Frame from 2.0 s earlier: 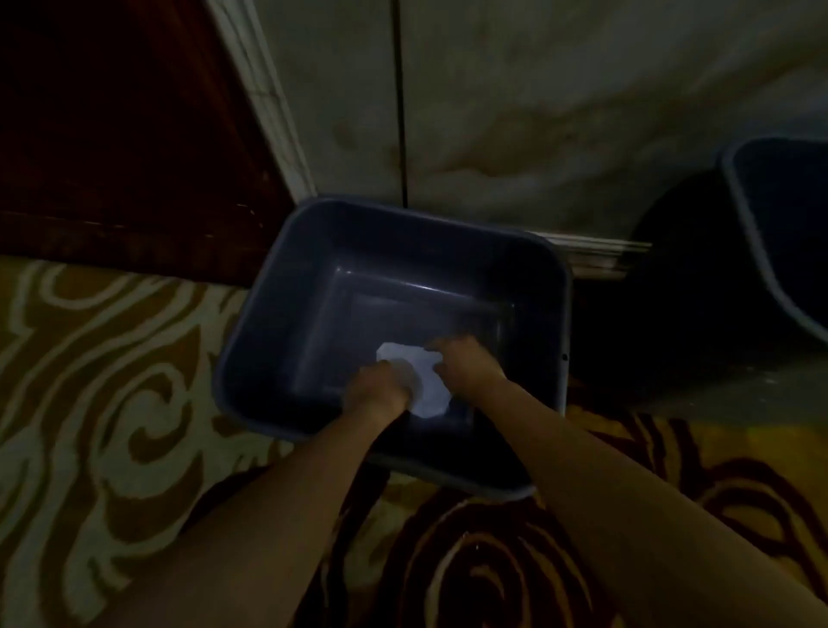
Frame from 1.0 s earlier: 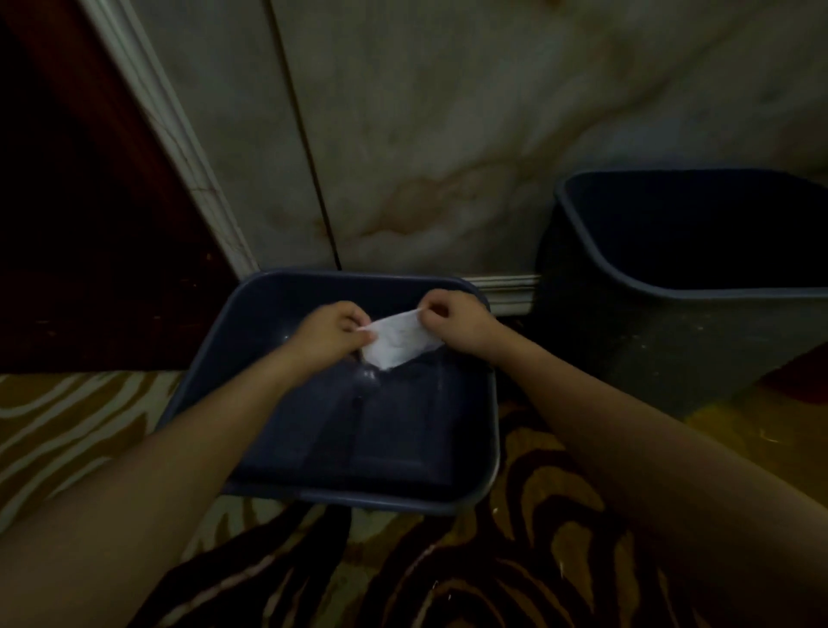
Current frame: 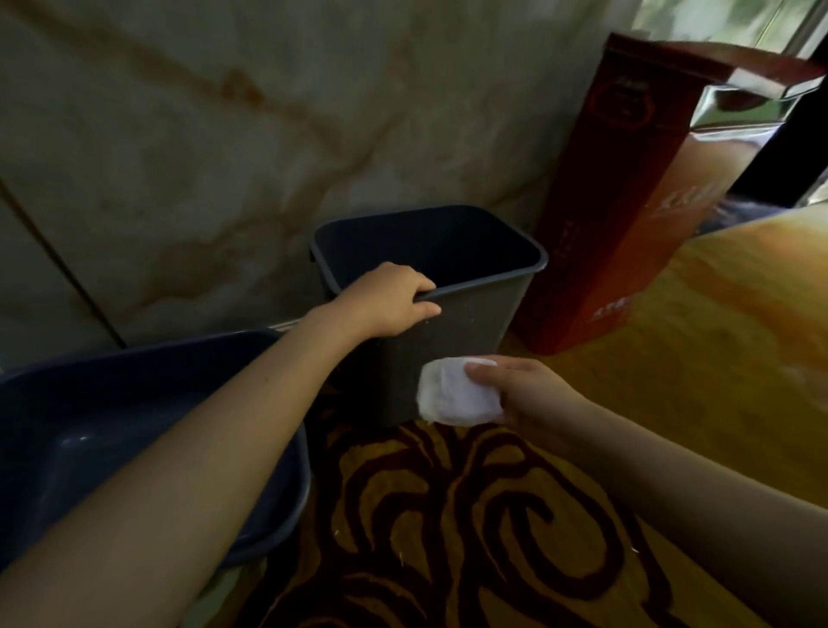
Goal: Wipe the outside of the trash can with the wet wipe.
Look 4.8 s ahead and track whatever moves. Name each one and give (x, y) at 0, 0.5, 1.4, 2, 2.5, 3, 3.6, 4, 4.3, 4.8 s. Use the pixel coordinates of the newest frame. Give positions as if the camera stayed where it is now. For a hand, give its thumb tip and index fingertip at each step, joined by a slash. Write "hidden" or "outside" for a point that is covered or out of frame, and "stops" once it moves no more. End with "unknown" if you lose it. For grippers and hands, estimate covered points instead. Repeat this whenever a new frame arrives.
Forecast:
white wet wipe: (458, 390) (543, 271) (520, 294) (402, 315) (559, 374) (469, 246) (505, 291) (539, 331) (521, 347) (493, 279)
gray plastic trash can: (427, 311) (419, 328) (447, 348) (459, 345) (435, 350) (456, 356) (440, 350) (441, 347) (432, 347) (445, 340)
left hand: (439, 304)/(437, 292) (420, 255)/(414, 269) (397, 290)/(391, 287) (388, 306)/(385, 289) (380, 310)/(372, 300) (401, 309)/(396, 296) (399, 306)/(414, 303) (416, 285)/(407, 277) (438, 261)/(437, 265) (485, 239)/(492, 268)
right hand: (467, 366)/(453, 367) (558, 244)/(534, 248) (516, 313)/(516, 286) (400, 347)/(393, 302) (548, 386)/(551, 359) (458, 268)/(465, 231) (492, 318)/(494, 286) (532, 346)/(533, 317) (511, 366)/(511, 333) (482, 317)/(492, 268)

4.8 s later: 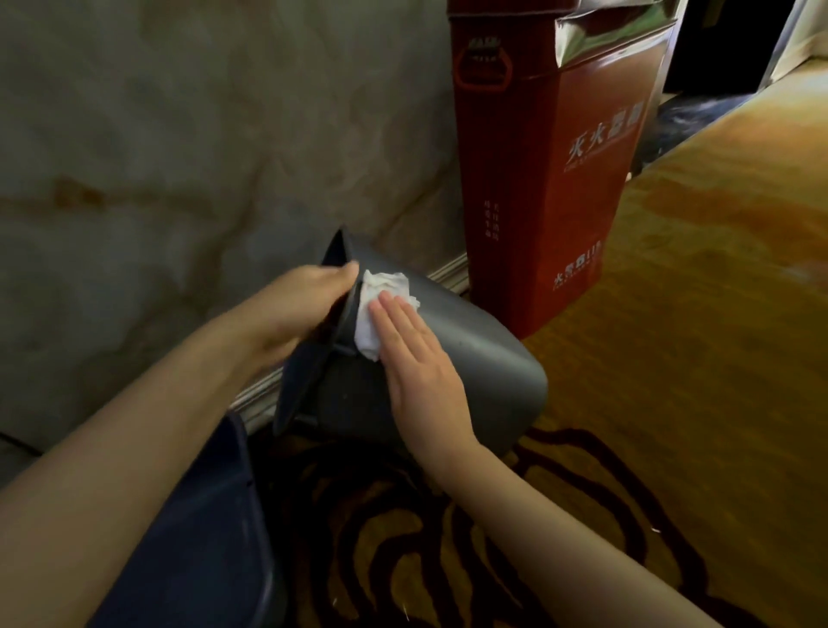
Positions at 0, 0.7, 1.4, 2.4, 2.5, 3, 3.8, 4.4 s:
white wet wipe: (383, 308) (525, 320) (350, 298) (393, 326) (402, 326) (566, 334) (412, 274) (531, 371)
gray plastic trash can: (414, 356) (417, 344) (426, 362) (441, 357) (440, 355) (432, 332) (441, 324) (389, 397)
left hand: (359, 270)/(378, 297) (363, 250)/(383, 274) (326, 244)/(332, 254) (353, 225)/(360, 226) (353, 225)/(360, 226) (387, 186)/(397, 200) (389, 255)/(400, 282) (334, 236)/(329, 276)
right hand: (386, 351)/(377, 297) (520, 340)/(519, 307) (343, 331)/(323, 281) (367, 378)/(367, 331) (393, 379)/(385, 335) (549, 356)/(555, 327) (384, 332)/(384, 286) (529, 377)/(530, 348)

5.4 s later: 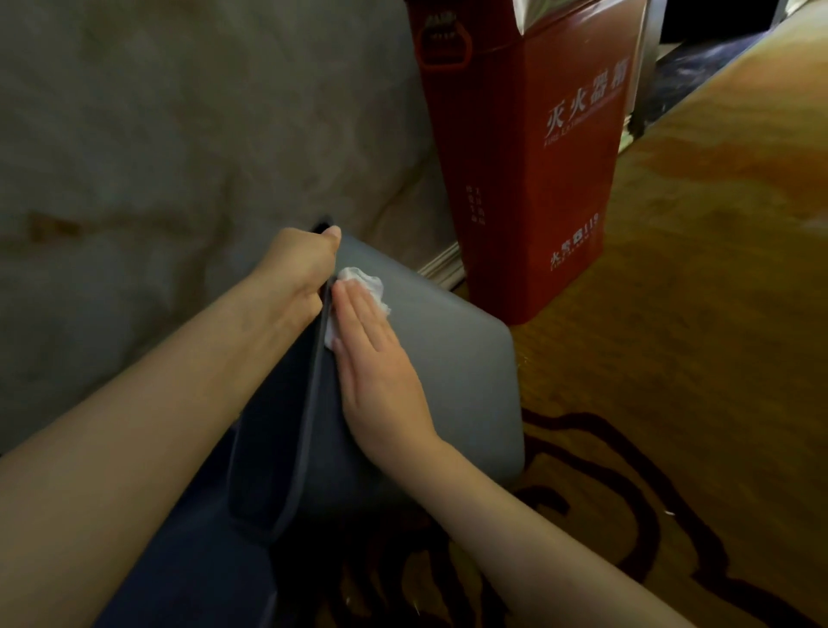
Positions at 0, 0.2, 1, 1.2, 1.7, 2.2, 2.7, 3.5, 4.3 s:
white wet wipe: (357, 300) (410, 361) (443, 357) (342, 341) (510, 397) (491, 369) (344, 303) (325, 334) (518, 299)
gray plastic trash can: (382, 388) (380, 388) (397, 351) (395, 356) (394, 354) (379, 362) (392, 373) (386, 354) (381, 323)
left hand: (336, 225)/(334, 242) (325, 226)/(320, 240) (335, 290)/(355, 319) (329, 285)/(349, 315) (354, 279)/(376, 309) (334, 351)/(357, 350) (304, 251)/(332, 281) (272, 240)/(286, 260) (317, 256)/(345, 293)
right hand: (338, 333)/(340, 279) (397, 394)/(401, 344) (430, 372)/(436, 337) (326, 379)/(329, 327) (503, 409)/(508, 380) (484, 382)/(489, 353) (339, 342)/(328, 291) (324, 377)/(298, 322) (506, 307)/(510, 283)

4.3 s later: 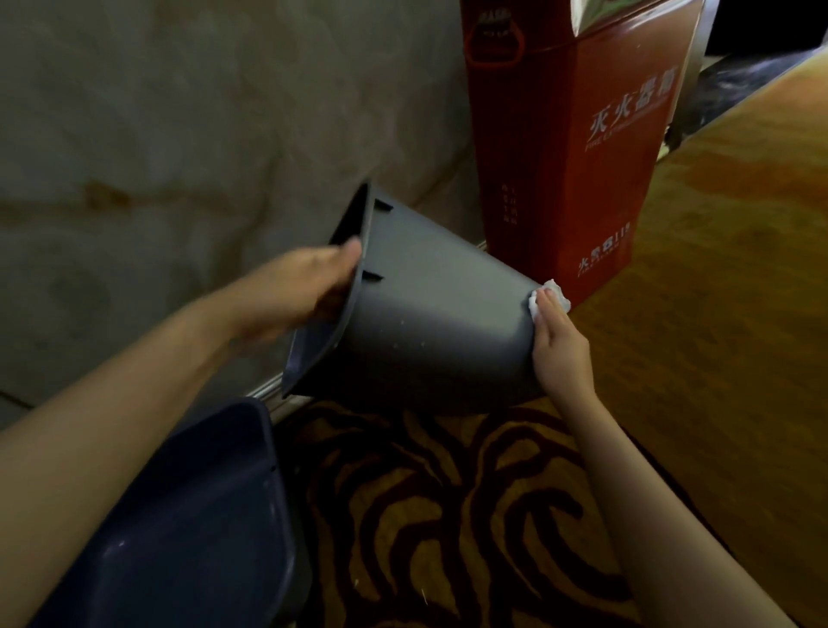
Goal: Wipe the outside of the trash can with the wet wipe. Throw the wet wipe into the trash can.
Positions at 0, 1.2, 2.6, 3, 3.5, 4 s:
white wet wipe: (549, 300) (547, 305) (515, 349) (462, 329) (423, 286) (326, 326)
gray plastic trash can: (420, 311) (407, 333) (418, 305) (368, 339) (325, 369) (305, 374)
left hand: (365, 241)/(387, 279) (380, 211)/(393, 250) (387, 338)/(376, 317) (370, 348)/(371, 342) (341, 368)/(338, 362) (323, 385)/(318, 395)
right hand: (537, 307)/(541, 284) (539, 314)/(546, 286) (506, 357)/(507, 337) (463, 337)/(462, 313) (420, 284)/(407, 264) (318, 318)/(312, 323)

